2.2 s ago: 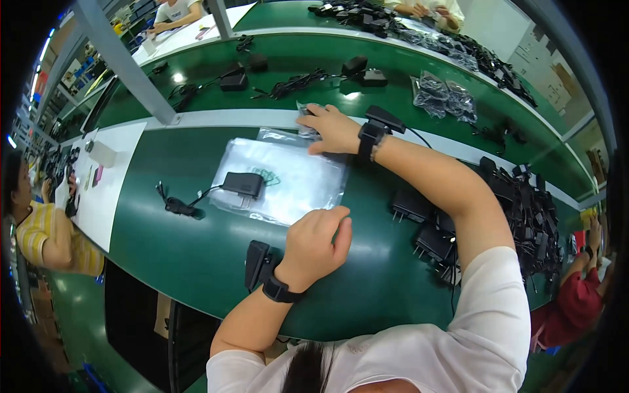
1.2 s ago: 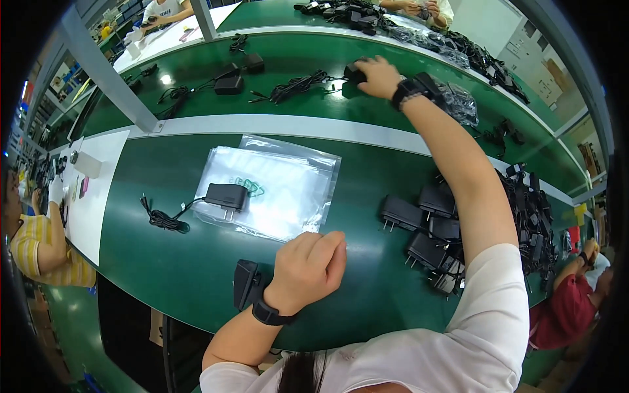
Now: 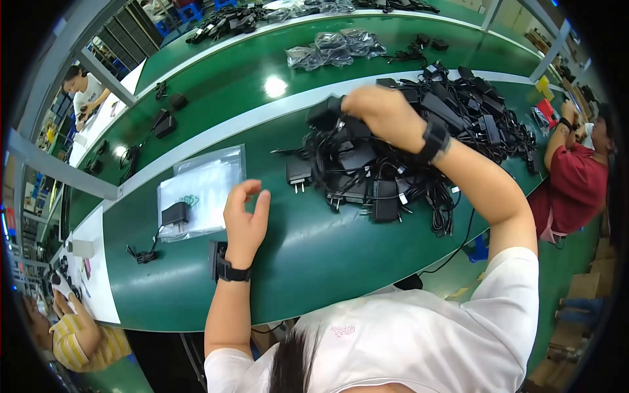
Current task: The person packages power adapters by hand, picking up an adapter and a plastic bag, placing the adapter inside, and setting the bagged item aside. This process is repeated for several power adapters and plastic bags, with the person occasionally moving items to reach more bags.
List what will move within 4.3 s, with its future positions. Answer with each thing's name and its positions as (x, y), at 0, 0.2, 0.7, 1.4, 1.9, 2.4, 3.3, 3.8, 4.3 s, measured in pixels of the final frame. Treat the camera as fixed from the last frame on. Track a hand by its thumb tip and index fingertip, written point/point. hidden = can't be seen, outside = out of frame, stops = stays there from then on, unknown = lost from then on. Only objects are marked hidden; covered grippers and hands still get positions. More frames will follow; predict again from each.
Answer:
black power adapter with cable: (326, 113) (303, 67) (327, 168) (219, 192) (200, 195) (265, 223) (241, 248) (273, 222) (305, 185)
left hand: (262, 195)/(256, 187) (264, 177)/(265, 168) (260, 188)/(289, 159) (232, 203)/(240, 167) (186, 182)/(199, 170) (270, 218)/(276, 190) (276, 251)/(244, 219) (305, 224)/(283, 194) (228, 195)/(216, 197)
right hand: (353, 111)/(344, 106) (347, 86)/(339, 85) (388, 158)/(387, 158) (312, 235)/(289, 188) (325, 209)/(303, 194) (309, 195)/(287, 183) (293, 209)/(277, 222) (300, 237)/(304, 184) (325, 184)/(317, 164)

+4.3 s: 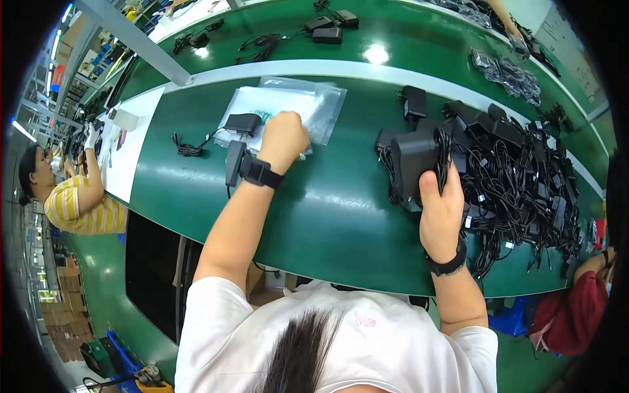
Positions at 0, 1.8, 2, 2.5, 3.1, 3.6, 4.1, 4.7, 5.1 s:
black power adapter with cable: (417, 163) (374, 196) (388, 164) (381, 172) (387, 156) (342, 128) (319, 160) (322, 132) (330, 137)
clear plastic bag: (300, 126) (340, 146) (353, 150) (363, 166) (363, 120) (332, 110) (329, 152) (333, 136) (350, 142)
left hand: (307, 129)/(293, 126) (367, 171)/(359, 164) (362, 168)/(351, 159) (353, 150)/(353, 144) (373, 164)/(377, 147) (385, 192)/(406, 185) (293, 114)/(257, 66) (336, 147)/(344, 127) (343, 169)/(348, 139)
right hand: (429, 173)/(424, 149) (375, 198)/(372, 166) (389, 174)/(398, 143) (389, 193)/(390, 156) (379, 145)/(373, 137) (350, 151)/(368, 79) (337, 171)/(338, 118) (343, 148)/(344, 118) (368, 126)/(361, 117)

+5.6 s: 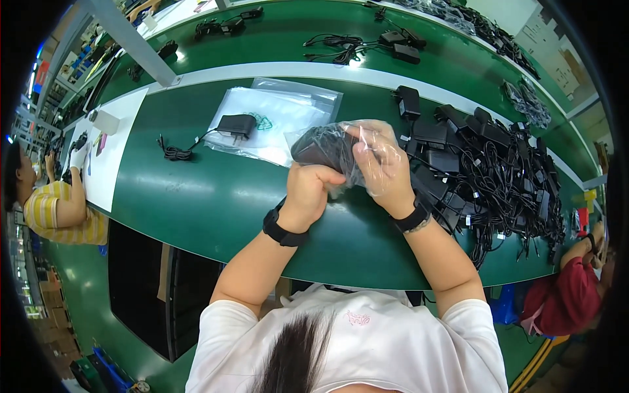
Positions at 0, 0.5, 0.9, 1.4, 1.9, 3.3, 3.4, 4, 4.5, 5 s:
black power adapter with cable: (320, 149) (310, 145) (291, 139) (301, 144) (306, 154) (342, 157) (346, 162) (351, 21) (377, 37) (377, 37)
clear plastic bag: (341, 152) (332, 149) (308, 141) (335, 136) (338, 143) (349, 152) (354, 161) (350, 18) (377, 37) (377, 37)
black power adapter with cable: (391, 37) (391, 37) (391, 37) (391, 37) (391, 37) (391, 37) (391, 37) hidden hidden (455, 54)
left hand: (339, 178)/(342, 150) (341, 149)/(344, 135) (297, 126)/(309, 122) (308, 134)/(318, 127) (341, 162)/(332, 123) (333, 140)/(329, 123) (336, 137)/(339, 126) (261, 126)/(255, 113) (287, 136)/(278, 121) (282, 142)/(277, 126)
right hand: (357, 144)/(350, 128) (351, 149)/(347, 133) (342, 159)/(341, 140) (420, 114)/(426, 111) (369, 144)/(342, 135) (364, 156)/(353, 147) (368, 163)/(358, 142) (355, 29)/(342, 25) (394, 23)/(392, 6) (450, 60)/(449, 54)

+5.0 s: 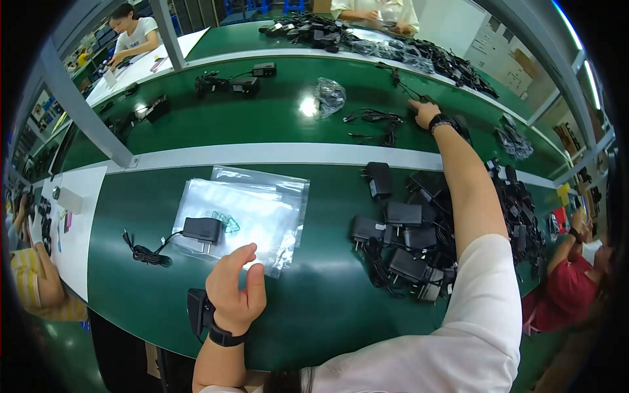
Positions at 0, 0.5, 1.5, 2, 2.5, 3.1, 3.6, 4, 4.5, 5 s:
black power adapter with cable: (423, 102) (473, 72) (492, 266) (495, 276) (465, 258) (350, 278) (298, 287) (347, 283) (323, 285) (346, 297)
right hand: (419, 110)/(416, 103) (469, 65)/(472, 65) (519, 301)/(511, 256) (512, 301)/(504, 261) (482, 284)/(472, 241) (364, 311)/(372, 248) (393, 265)/(376, 247) (372, 280)/(365, 252) (371, 279)/(375, 249) (395, 246)/(371, 236)

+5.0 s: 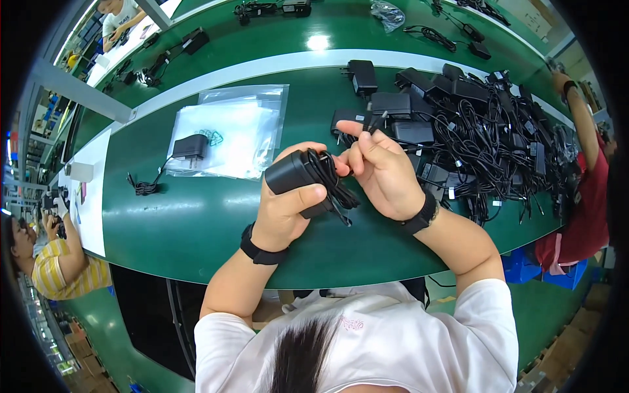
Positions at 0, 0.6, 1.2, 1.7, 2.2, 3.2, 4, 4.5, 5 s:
black power adapter with cable: (298, 179) (305, 185) (310, 177) (335, 153) (320, 166) (322, 154) (309, 81) (280, 118) (250, 108)
clear plastic bag: hidden hidden hidden (235, 128) (227, 133) (299, 148) (301, 73) (264, 94) (252, 108)
left hand: (320, 189)/(317, 144) (328, 193)/(324, 155) (332, 188)/(311, 137) (273, 139)/(243, 126) (238, 138)/(224, 146) (292, 140)/(279, 159) (335, 180)/(312, 172) (301, 160)/(293, 158) (306, 179)/(301, 180)
right hand: (365, 131)/(340, 125) (336, 175)/(314, 175) (326, 207)/(333, 138) (346, 161)/(338, 131) (335, 175)/(340, 132) (339, 167)/(349, 109) (323, 83)/(315, 61) (296, 124)/(291, 93) (259, 136)/(252, 98)

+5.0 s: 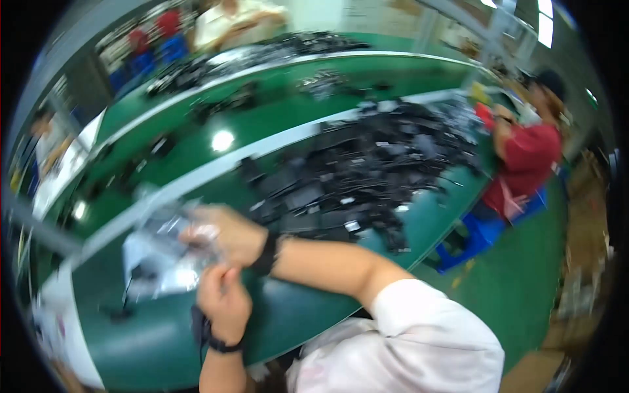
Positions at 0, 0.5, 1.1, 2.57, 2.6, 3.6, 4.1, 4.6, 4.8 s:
black power adapter with cable: (175, 228) (181, 254) (181, 257) (187, 268) (187, 267) (163, 281) (176, 276) (185, 259) (188, 270)
clear plastic bag: (177, 228) (192, 254) (195, 251) (202, 259) (202, 258) (178, 251) (184, 248) (203, 229) (200, 242)
left hand: (233, 268)/(231, 270) (162, 267)/(170, 245) (188, 257)/(197, 238) (190, 259)/(188, 248) (190, 259)/(188, 247) (160, 274)/(153, 260) (182, 271)/(159, 253) (201, 269)/(172, 246) (182, 265)/(171, 254)
right hand: (188, 247)/(174, 220) (191, 266)/(174, 231) (190, 263)/(180, 230) (206, 257)/(189, 239) (205, 258)/(187, 241) (221, 184)/(219, 186) (194, 239)/(180, 248) (199, 233)/(191, 231) (194, 251)/(188, 246)

